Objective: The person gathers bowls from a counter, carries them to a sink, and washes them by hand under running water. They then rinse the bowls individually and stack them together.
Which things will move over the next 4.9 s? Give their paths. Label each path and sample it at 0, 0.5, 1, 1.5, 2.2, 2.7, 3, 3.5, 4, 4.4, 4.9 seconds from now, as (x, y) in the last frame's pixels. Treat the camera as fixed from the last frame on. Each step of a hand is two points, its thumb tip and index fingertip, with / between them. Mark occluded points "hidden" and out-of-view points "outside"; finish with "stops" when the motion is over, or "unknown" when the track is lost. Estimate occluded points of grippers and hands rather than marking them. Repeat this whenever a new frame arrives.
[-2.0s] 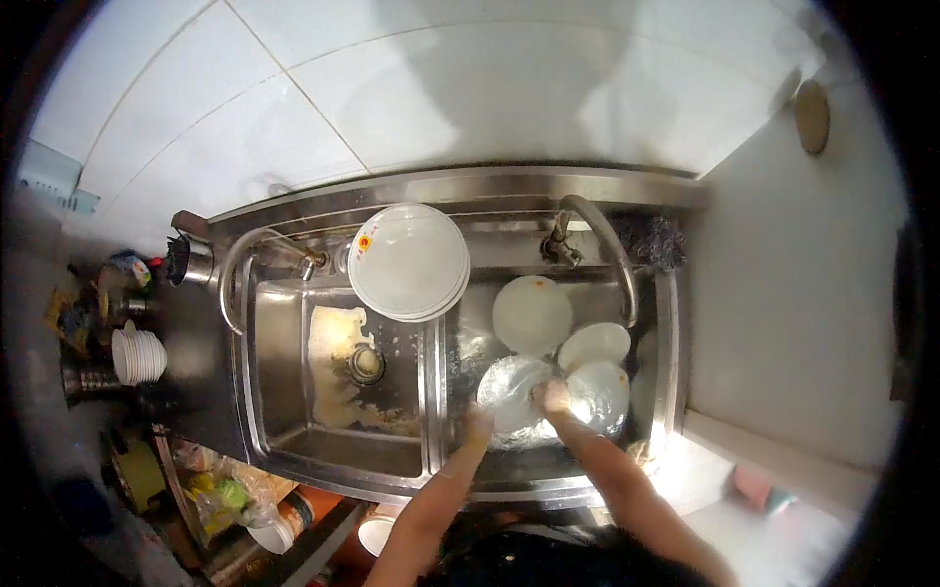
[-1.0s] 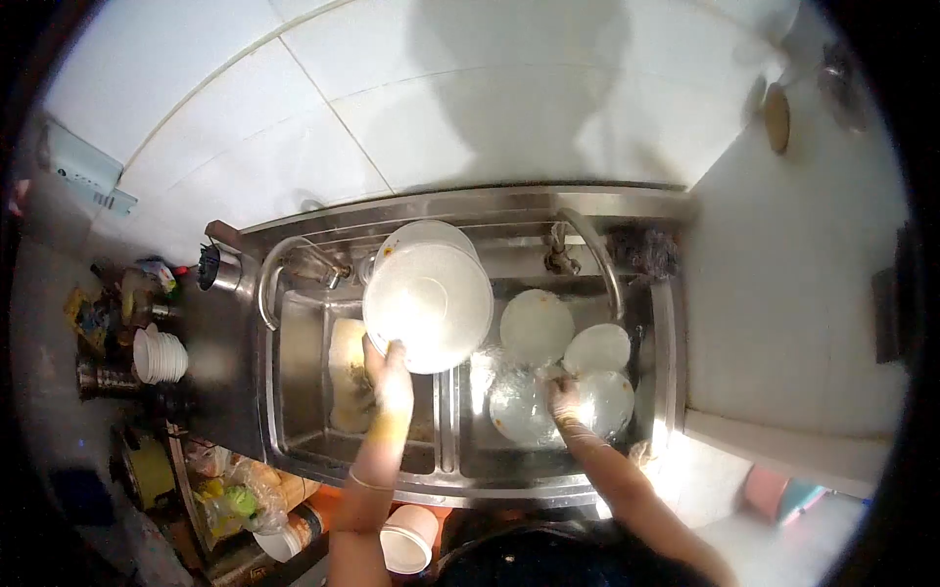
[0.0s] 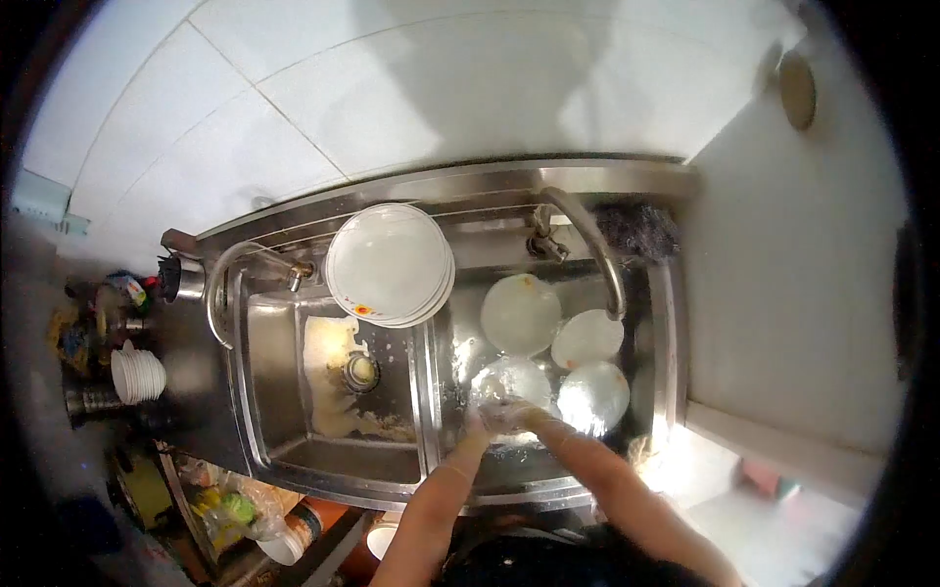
white bowl with orange flower: (510, 393) (519, 402) (478, 376) (380, 273) (383, 260) (383, 260) (383, 260) (383, 260) hidden hidden hidden
white bowl with orange flower: (520, 314) (520, 314) (520, 314) (517, 318) (515, 361) (496, 358) (495, 353) (492, 362) (381, 274) (382, 259) (386, 255)
wet beige dishcloth: (499, 415) (519, 378) (565, 388) (527, 312) (530, 347) (542, 359) (517, 340) (519, 406) (523, 353) (501, 365) (498, 344)
left hand: (483, 397)/(500, 391) (497, 420)/(496, 413) (435, 409)/(422, 380) (358, 328)/(354, 305) (494, 377)/(500, 375) (445, 390)/(437, 385) (474, 378)/(477, 364) (457, 406)/(458, 376) (339, 330)/(336, 297) (348, 302)/(341, 289) (479, 385)/(479, 384)
right hand: (486, 403)/(488, 406) (508, 386)/(508, 382) (552, 395)/(554, 385) (517, 322)/(524, 300) (529, 334)/(530, 334) (530, 376)/(535, 369) (497, 336)/(502, 325) (519, 418)/(520, 401) (518, 353)/(520, 344) (496, 359)/(503, 342) (487, 348)/(493, 331)

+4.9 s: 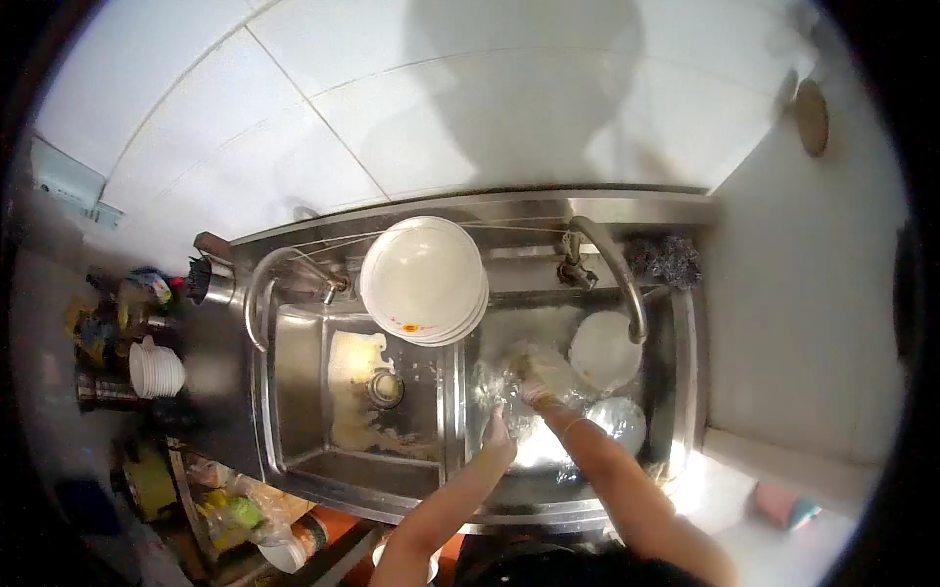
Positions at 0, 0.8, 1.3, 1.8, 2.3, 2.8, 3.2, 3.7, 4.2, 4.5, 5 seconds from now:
white bowl with orange flower: (526, 383) (525, 380) (496, 378) (411, 278) (419, 270) (419, 270) (419, 270) (419, 270) hidden hidden hidden
white bowl with orange flower: (605, 349) (605, 349) (605, 349) (598, 361) (576, 368) (546, 375) (541, 380) (491, 368) (396, 272) (405, 274) (413, 267)
white bowl with orange flower: (613, 429) (613, 429) (613, 429) (613, 429) (613, 429) (613, 429) (613, 429) (613, 429) (606, 426) (592, 423) (562, 429)
wet beige dishcloth: (524, 368) (535, 411) (602, 389) (574, 360) (587, 354) (580, 376) (532, 401) (618, 426) (602, 414) (577, 451) (556, 426)
left hand: (504, 407)/(503, 406) (512, 398)/(496, 377) (440, 413)/(428, 386) (385, 320)/(379, 308) (525, 386)/(526, 390) (520, 386)/(523, 383) (529, 403)/(512, 377) (440, 409)/(416, 373) (383, 326)/(377, 303) (395, 327)/(391, 320) (529, 415)/(527, 419)
right hand: (514, 371)/(520, 355) (529, 418)/(521, 410) (605, 376)/(610, 370) (560, 378)/(563, 363) (573, 350)/(587, 348) (566, 387)/(573, 379) (520, 394)/(517, 386) (604, 416)/(610, 405) (596, 402)/(598, 399) (575, 443)/(583, 437) (550, 423)/(555, 416)

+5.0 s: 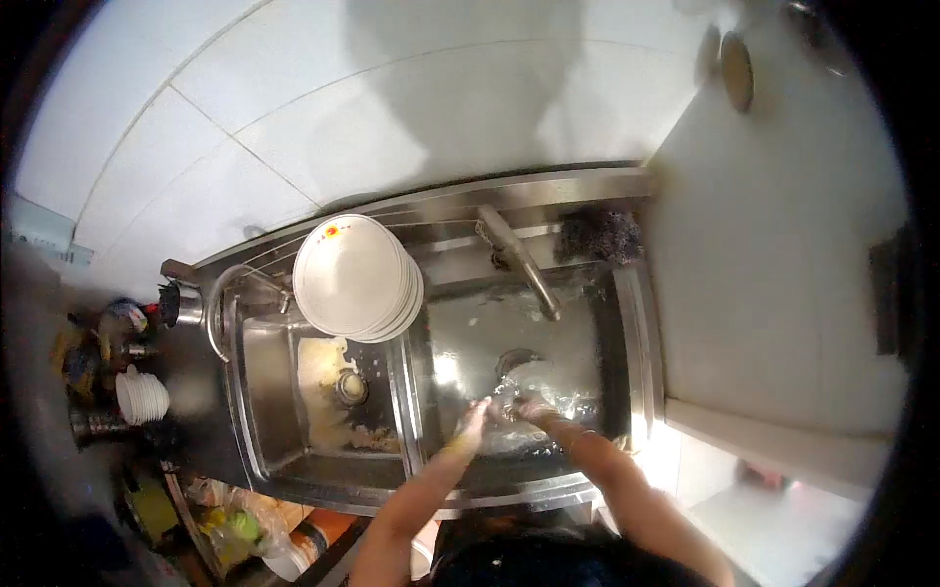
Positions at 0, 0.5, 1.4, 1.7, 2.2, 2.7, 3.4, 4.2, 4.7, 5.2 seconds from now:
white bowl with orange flower: (521, 411) (530, 403) (367, 325) (342, 275) (333, 276) (351, 272) (368, 392) outside hidden hidden
stack of white bowls: (360, 280) (360, 280) (360, 280) (360, 280) (352, 282) (366, 278) (383, 388) outside outside outside
wet beige dishcloth: (511, 408) (544, 392) (541, 383) hidden hidden hidden (559, 361) stops
left hand: (486, 399)/(485, 404) (511, 423)/(515, 417) (321, 350)/(303, 330) (302, 297)/(296, 279) (293, 279)/(316, 282) (297, 281)/(325, 281) (326, 413)/(346, 385) unknown
right hand: (509, 405)/(514, 399) (527, 376)/(533, 375) (517, 405)/(518, 386) (451, 369)/(455, 350) (346, 256)/(373, 261) (385, 270)/(397, 267) (390, 406)/(420, 344) outside/(811, 524) outside/(835, 527) unknown

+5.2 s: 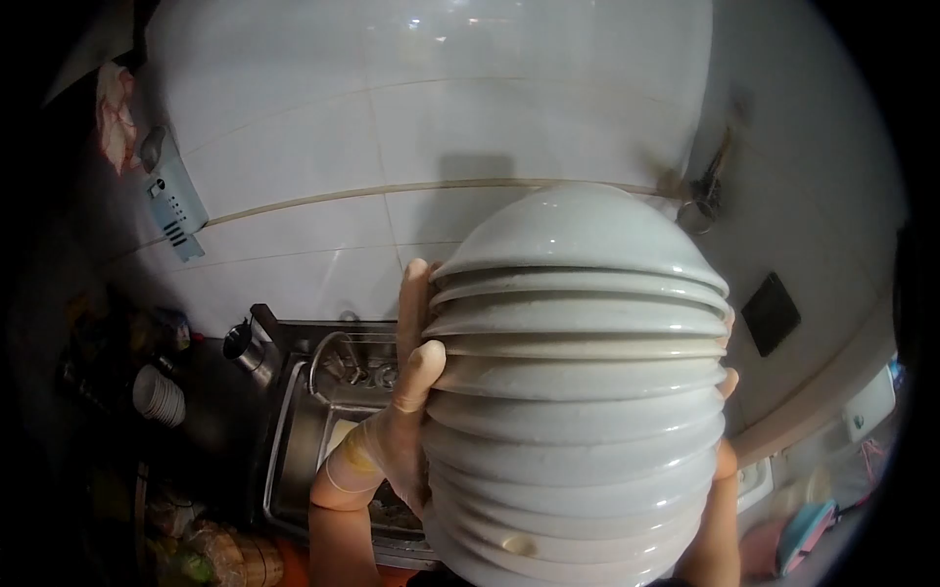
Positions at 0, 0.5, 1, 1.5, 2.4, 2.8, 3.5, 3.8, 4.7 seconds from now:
white bowl with orange flower: (566, 555) (545, 551) (434, 476) (239, 442) (219, 376) stops
stack of white bowls: (576, 389) (560, 399) (446, 457) (250, 447) (233, 386) stops
stack of white bowls: (159, 398) (159, 398) (159, 398) (159, 398) (159, 398) (159, 398) (174, 393) (191, 406) (216, 475)
left hand: (473, 528)/(422, 348) (438, 540)/(420, 353) (391, 500)/(405, 449) (223, 458)/(240, 454) (171, 407)/(175, 402) (124, 406)/(133, 412) (149, 375)/(162, 380) (164, 380)/(178, 385) (184, 477)/(204, 479)
right hand: (643, 456)/(698, 359) (634, 481)/(689, 362) (482, 494)/(497, 398) (242, 433)/(269, 421) (248, 421)/(249, 430) (176, 408)/(186, 413) (178, 383)/(188, 383) (202, 407)/(216, 404) (203, 460)/(226, 448)

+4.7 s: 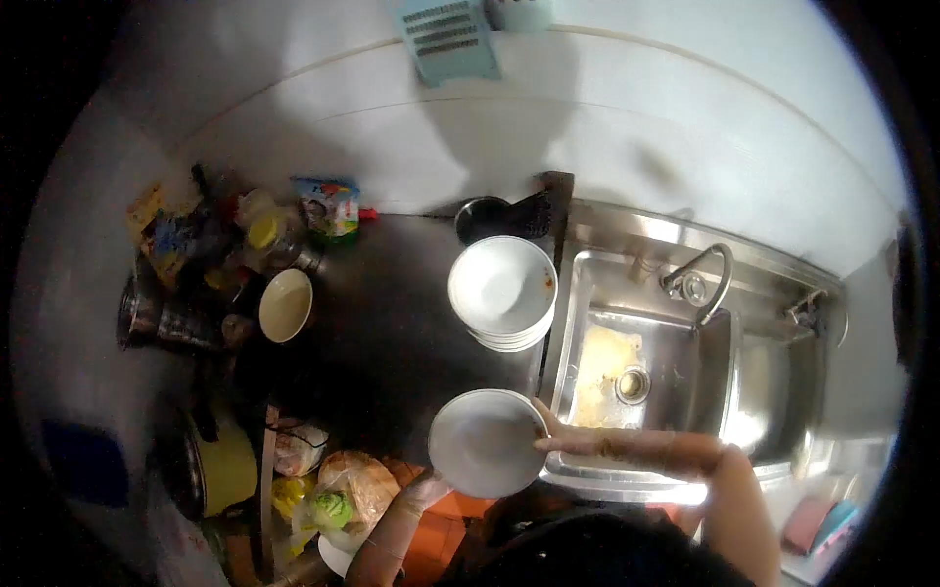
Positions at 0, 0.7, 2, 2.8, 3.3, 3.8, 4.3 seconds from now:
stack of white bowls: (488, 443) (574, 437) hidden (843, 348) (834, 339) (821, 340) (822, 336)
left hand: (432, 463)/(450, 447) (499, 473)/(502, 445) (836, 337)/(828, 269) (772, 381)/(768, 388) (780, 349)/(772, 369) (741, 368)/(736, 357) (754, 422)/(754, 420)
right hand: (531, 448)/(525, 402) (609, 457)/(601, 408) unknown

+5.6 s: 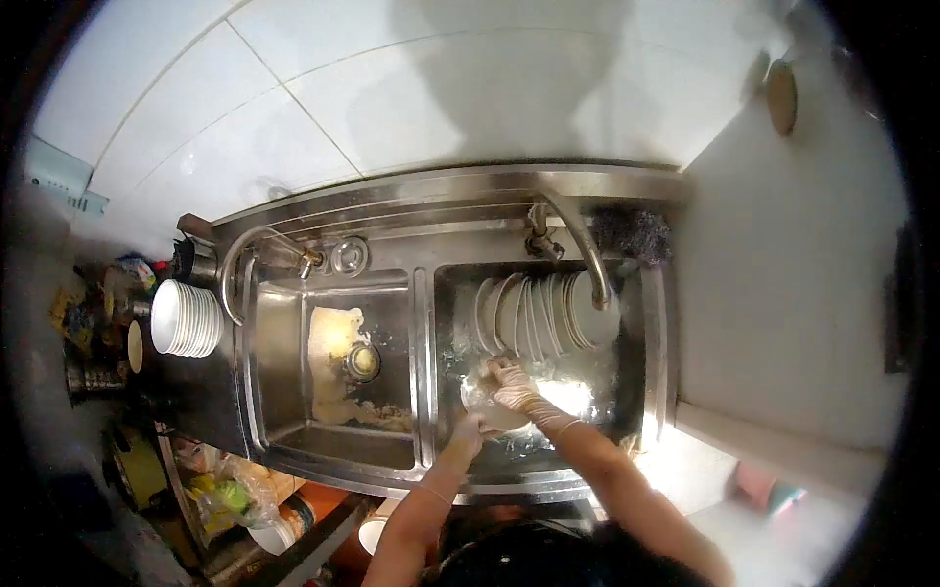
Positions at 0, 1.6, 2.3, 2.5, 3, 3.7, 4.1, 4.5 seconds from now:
white bowl with orange flower: (496, 398) (411, 262) (411, 263) (411, 263) (411, 263) (411, 263) hidden hidden
white bowl with orange flower: (492, 314) (492, 314) (475, 351) (486, 384) (501, 402) (487, 380) (407, 272) (404, 263)
wet beige dishcloth: (496, 374) (544, 389) (506, 388) (514, 390) (516, 411) (533, 403) (533, 393) (532, 369)
left hand: (485, 415)/(489, 402) (416, 297)/(412, 288) (473, 383)/(450, 369) (478, 400)/(466, 393) (491, 429)/(485, 408) (450, 402)/(460, 373) (392, 309)/(372, 287) (455, 342)/(457, 341)
right hand: (485, 377)/(488, 361) (524, 389)/(524, 394) (520, 363)/(509, 364) (514, 371)/(516, 372) (501, 426)/(500, 414) (515, 414)/(520, 403) (517, 400)/(522, 391) (521, 368)/(525, 363)

